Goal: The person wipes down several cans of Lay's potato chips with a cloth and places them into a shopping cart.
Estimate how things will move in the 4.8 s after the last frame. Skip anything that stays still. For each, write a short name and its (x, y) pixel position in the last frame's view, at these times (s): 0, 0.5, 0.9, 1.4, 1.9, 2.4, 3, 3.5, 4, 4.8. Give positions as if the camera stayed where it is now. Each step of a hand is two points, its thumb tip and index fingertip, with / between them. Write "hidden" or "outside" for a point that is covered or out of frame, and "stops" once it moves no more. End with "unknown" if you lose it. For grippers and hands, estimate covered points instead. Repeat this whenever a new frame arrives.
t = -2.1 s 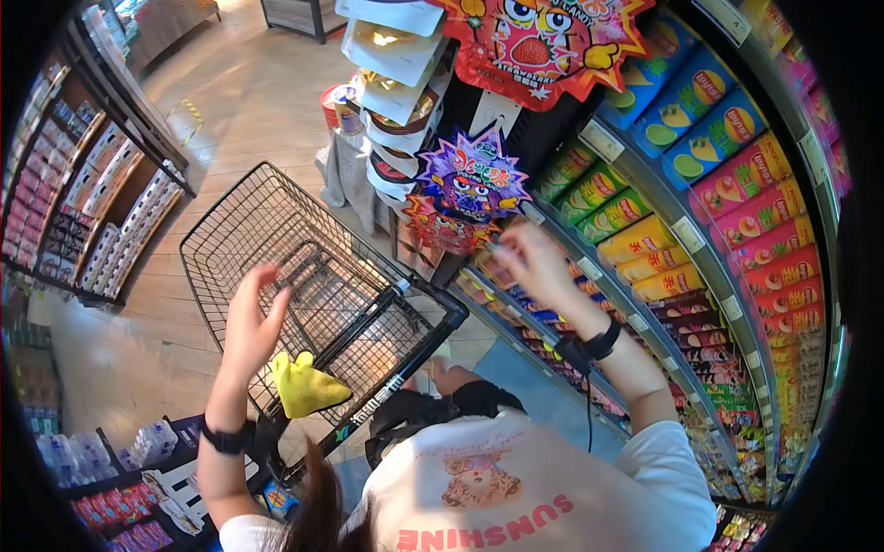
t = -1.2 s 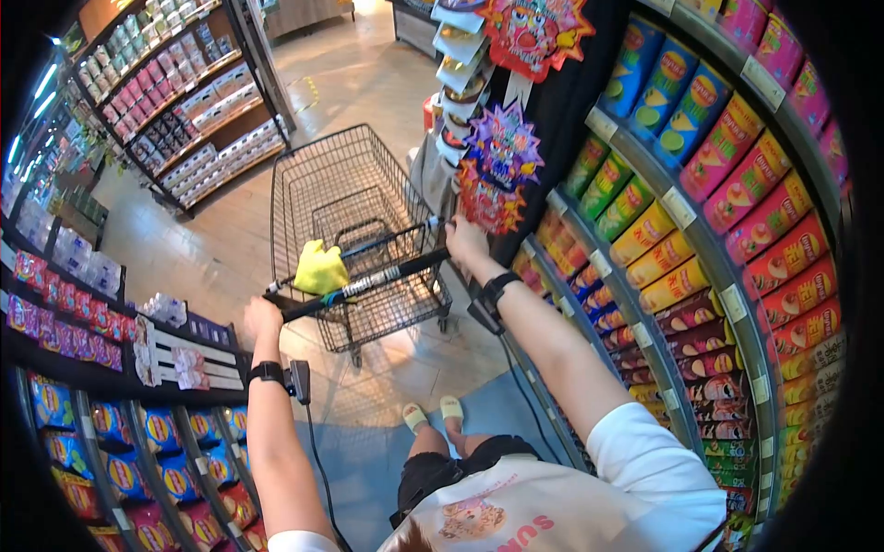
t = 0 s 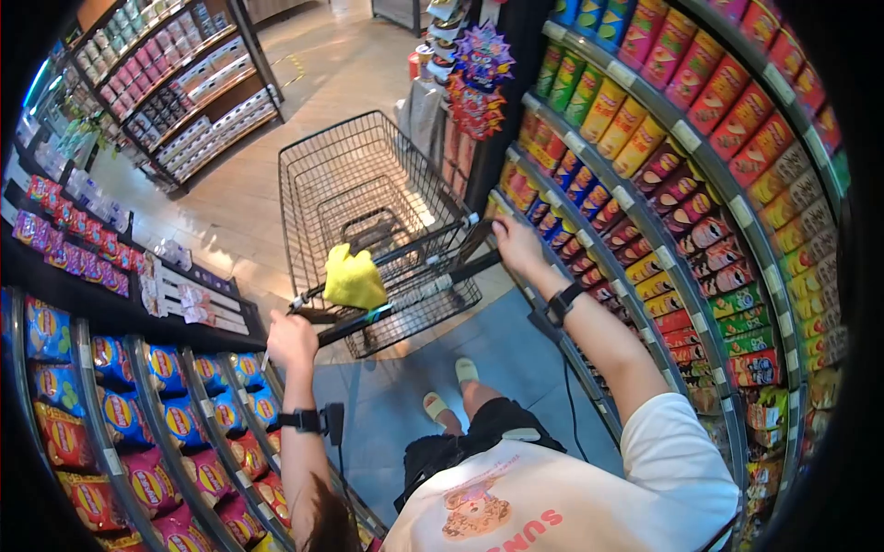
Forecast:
black wire shopping cart: (373, 221) (411, 244) (436, 211) (431, 189) (396, 161) (395, 144) (407, 146) stops
yellow and gray cloth: (354, 277) (354, 277) (354, 277) (354, 277) (354, 277) (354, 277) (354, 277) (354, 277) (354, 277) (392, 110)
left hand: (290, 316)/(282, 320) (298, 318)/(291, 321) (321, 268)/(314, 272) (308, 255)/(302, 258) (292, 217)/(287, 220) (300, 194)/(293, 197) (315, 188)/(292, 196) outside outside/(433, 10) (391, 102)/(391, 105)
right hand: (494, 224)/(498, 218) (532, 282)/(536, 275) (541, 243)/(546, 242) (526, 222)/(531, 221) (494, 180)/(499, 180) (488, 156)/(493, 156) (493, 170)/(503, 163) outside outside (530, 38)/(530, 38)

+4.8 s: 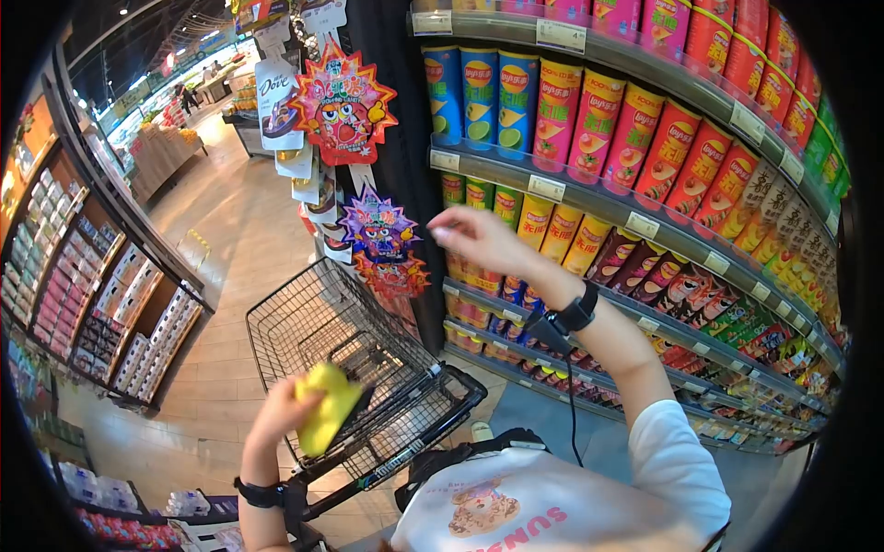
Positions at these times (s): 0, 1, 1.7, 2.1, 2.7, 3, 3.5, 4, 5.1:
yellow and gray cloth: (329, 407) (454, 237) (458, 257) (506, 305) (441, 288) (502, 315) (558, 315) (556, 325) (532, 257)
blue Lay's lime chip can: (443, 97) (443, 97) (443, 97) (443, 97) (443, 97) (443, 97) (443, 86) (447, 86) (457, 190)
left hand: (322, 394)/(321, 388) (430, 238)/(443, 225) (528, 304)/(530, 241) (422, 289)/(446, 301) (364, 272)/(361, 241) (450, 236)/(435, 234) (455, 104)/(422, 89) (458, 107)/(425, 89) (474, 214)/(440, 186)
right hand: (436, 240)/(433, 230) (500, 270)/(500, 252) (522, 233)/(484, 225) (524, 259)/(497, 248) (525, 276)/(518, 258) (548, 232)/(488, 250) (593, 275)/(559, 269) (595, 280)/(562, 276) (538, 244)/(516, 220)

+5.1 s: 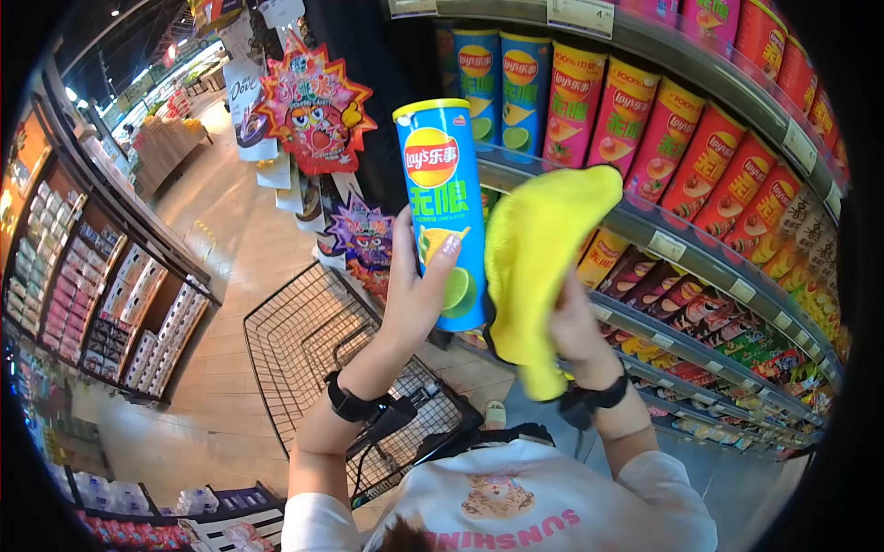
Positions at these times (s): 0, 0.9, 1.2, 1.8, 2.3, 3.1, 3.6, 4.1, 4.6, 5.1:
yellow and gray cloth: (539, 269) (449, 306) (412, 275) (403, 352) (410, 349) (435, 355) (440, 344) (449, 372) (451, 346) (463, 372)
blue Lay's lime chip can: (442, 215) (404, 382) (395, 373) (389, 316) (409, 313) (359, 350) (325, 338) (314, 350) (364, 342) (332, 354)
left hand: (462, 247)/(424, 205) (444, 411)/(412, 326) (383, 385)/(439, 361) (433, 352)/(417, 314) (469, 378)/(438, 335) (395, 325)/(367, 287) (277, 298)/(321, 270) (253, 329)/(306, 267) (309, 301)/(357, 278) (340, 323)/(329, 288)
right hand: (540, 288)/(516, 251) (443, 291)/(437, 250) (479, 264)/(435, 261) (395, 319)/(410, 267) (393, 323)/(421, 247) (409, 373)/(409, 284) (406, 388)/(432, 321) (478, 303)/(410, 318) (458, 357)/(452, 314) (427, 377)/(427, 326)

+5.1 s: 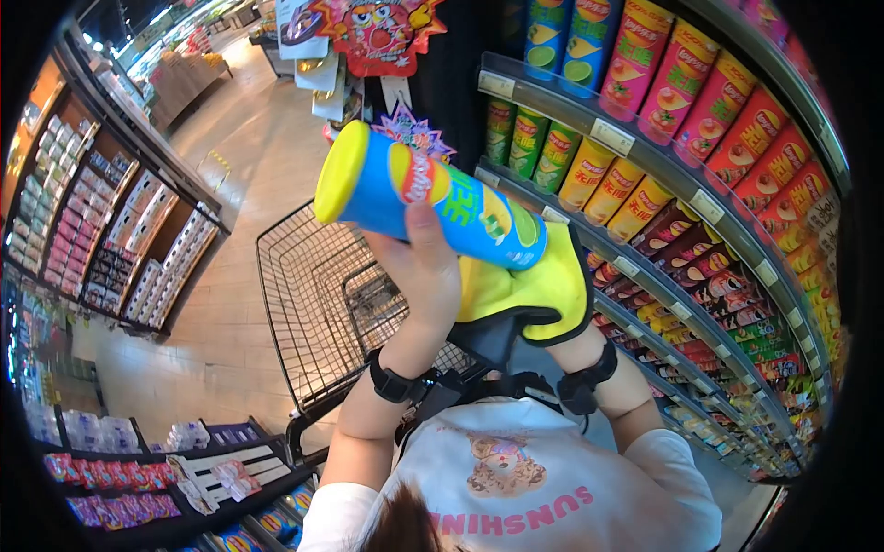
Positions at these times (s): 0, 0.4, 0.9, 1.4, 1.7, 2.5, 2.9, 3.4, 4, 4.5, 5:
yellow and gray cloth: (522, 290) (498, 236) (492, 291) (482, 300) (479, 254) (468, 296) (482, 261) (565, 211) (587, 242) (576, 280) (456, 273)
blue Lay's lime chip can: (435, 200) (404, 216) (436, 221) (480, 253) (456, 223) (374, 205) (386, 169) (451, 195) (377, 248) (409, 289) (422, 301)
left hand: (411, 200)/(391, 172) (385, 197)/(379, 192) (420, 175)/(444, 165) (455, 188)/(437, 153) (462, 178)/(408, 162) (287, 133)/(337, 104) (288, 134)/(317, 115) (339, 174)/(374, 168) (394, 229)/(368, 198) (418, 299)/(396, 268) (431, 313)/(408, 277)
right hand: (480, 292)/(488, 234) (501, 235)/(511, 196) (493, 220)/(470, 223) (506, 239)/(476, 215) (451, 255)/(462, 188) (466, 301)/(425, 225) (482, 240)/(465, 199) (525, 233)/(555, 166) (597, 209)/(593, 201) (597, 244)/(589, 240) (447, 276)/(440, 254)

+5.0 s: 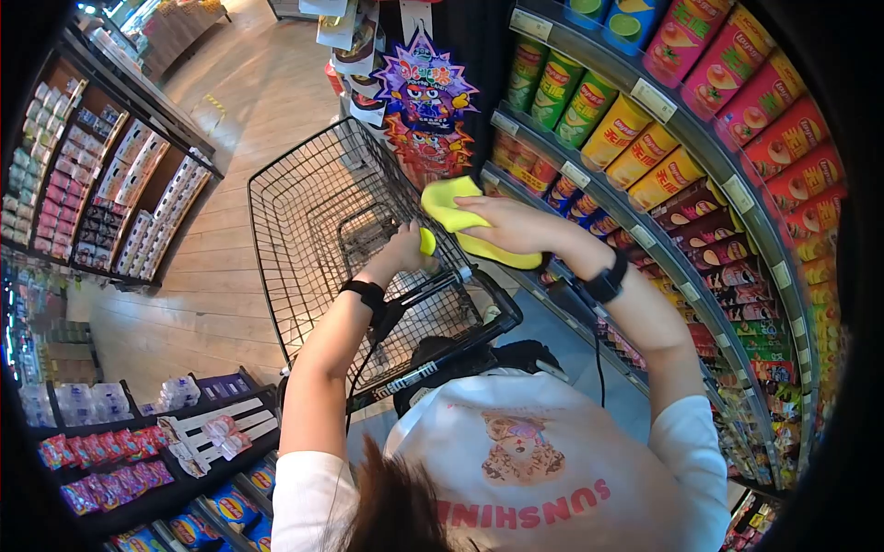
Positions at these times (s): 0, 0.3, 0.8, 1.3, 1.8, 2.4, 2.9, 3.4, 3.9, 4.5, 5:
yellow and gray cloth: (472, 224) (473, 219) (535, 179) (587, 177) (649, 106) (613, 181) (463, 285) (347, 421) (391, 461) (436, 472) (437, 466)
blue Lay's lime chip can: (587, 10) (587, 10) (587, 10) outside outside (499, 210) (423, 296) (240, 324) (266, 331) (323, 345) (346, 333)
left hand: (436, 265)/(413, 224) (422, 223)/(400, 201) (583, 5)/outside outside (560, 34)/outside (549, 263)/(503, 164) (422, 358)/(448, 318) (255, 407)/(250, 353) (236, 427)/(279, 337) (272, 424)/(308, 348) (355, 435)/(376, 359)
right hand: (463, 226)/(455, 201) (453, 211)/(448, 209) (550, 151)/(526, 150) (611, 155)/(586, 153) (712, 125)/(671, 92) (596, 167)/(572, 94) (503, 276)/(440, 187) (354, 433)/(317, 414) (377, 452)/(369, 385) (417, 475)/(393, 403) (436, 447)/(391, 403)

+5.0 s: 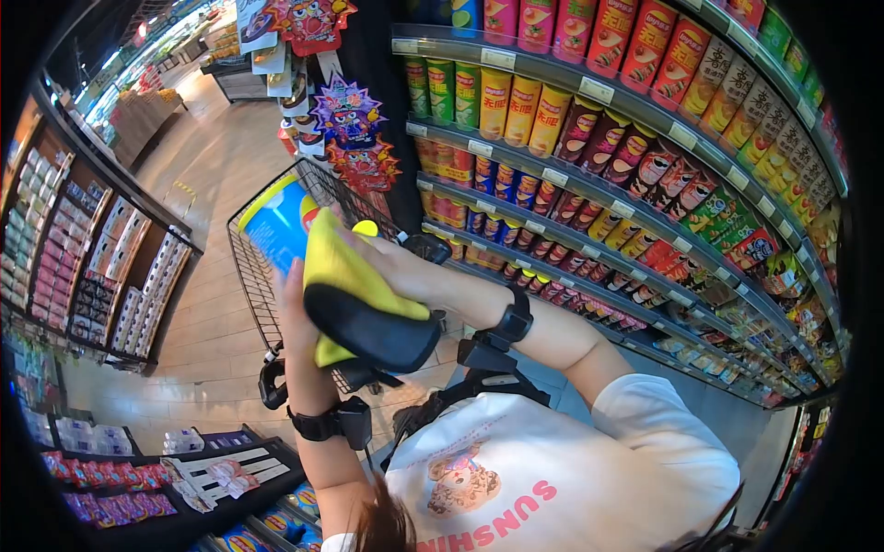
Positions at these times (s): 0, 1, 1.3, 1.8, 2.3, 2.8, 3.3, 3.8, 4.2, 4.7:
yellow and gray cloth: (362, 301) (358, 284) (303, 279) (352, 311) (351, 242) (315, 256) (267, 172) (388, 115) (383, 161) (373, 203)
blue Lay's lime chip can: (297, 241) (295, 254) (297, 271) (265, 282) (312, 264) (292, 313) (288, 200) (294, 207) (333, 239) (347, 251)
left hand: (290, 254)/(308, 220) (228, 250)/(251, 228) (263, 263)/(308, 232) (240, 285)/(230, 290) (352, 274)/(273, 262) (332, 298)/(272, 238) (282, 153)/(226, 151) (298, 196)/(255, 185) (339, 239)/(309, 223) (351, 259)/(331, 238)
right hand: (338, 236)/(320, 250) (363, 262)/(349, 213) (312, 281)/(295, 217) (327, 315)/(316, 259) (328, 240)/(320, 217) (277, 216)/(276, 233) (268, 130)/(256, 142) (382, 89)/(376, 95) (368, 149)/(363, 154) (358, 206)/(349, 202)

